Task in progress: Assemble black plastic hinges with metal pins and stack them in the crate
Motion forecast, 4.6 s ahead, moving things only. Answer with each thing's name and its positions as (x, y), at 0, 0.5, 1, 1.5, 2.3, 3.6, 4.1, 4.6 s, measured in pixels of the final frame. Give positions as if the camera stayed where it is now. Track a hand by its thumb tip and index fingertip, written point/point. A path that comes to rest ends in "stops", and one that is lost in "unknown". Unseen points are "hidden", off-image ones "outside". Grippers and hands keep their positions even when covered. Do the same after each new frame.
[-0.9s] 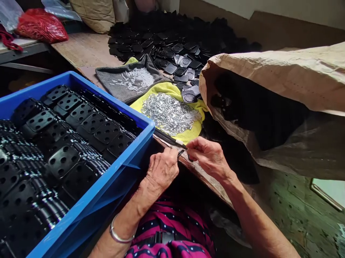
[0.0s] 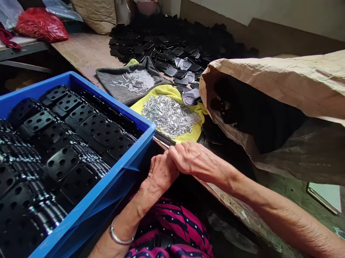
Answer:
black plastic hinge: (175, 155) (172, 154) (168, 170) (171, 175) (165, 176) (162, 182) (126, 145) (93, 143)
small metal pin: hidden hidden hidden (179, 161) (172, 160) hidden hidden hidden
left hand: (175, 162)/(176, 161) (178, 157)/(177, 158) (159, 151)/(178, 160) (164, 155)/(181, 167) (161, 158)/(174, 167) (170, 196)/(167, 188) (109, 195)/(151, 198) (144, 194)/(148, 193)
right hand: (180, 155)/(177, 159) (192, 131)/(194, 132) (189, 142)/(189, 147) (182, 161)/(186, 167) (177, 157)/(179, 162) (163, 177)/(165, 181) (120, 131)/(142, 136) (55, 139)/(68, 135)

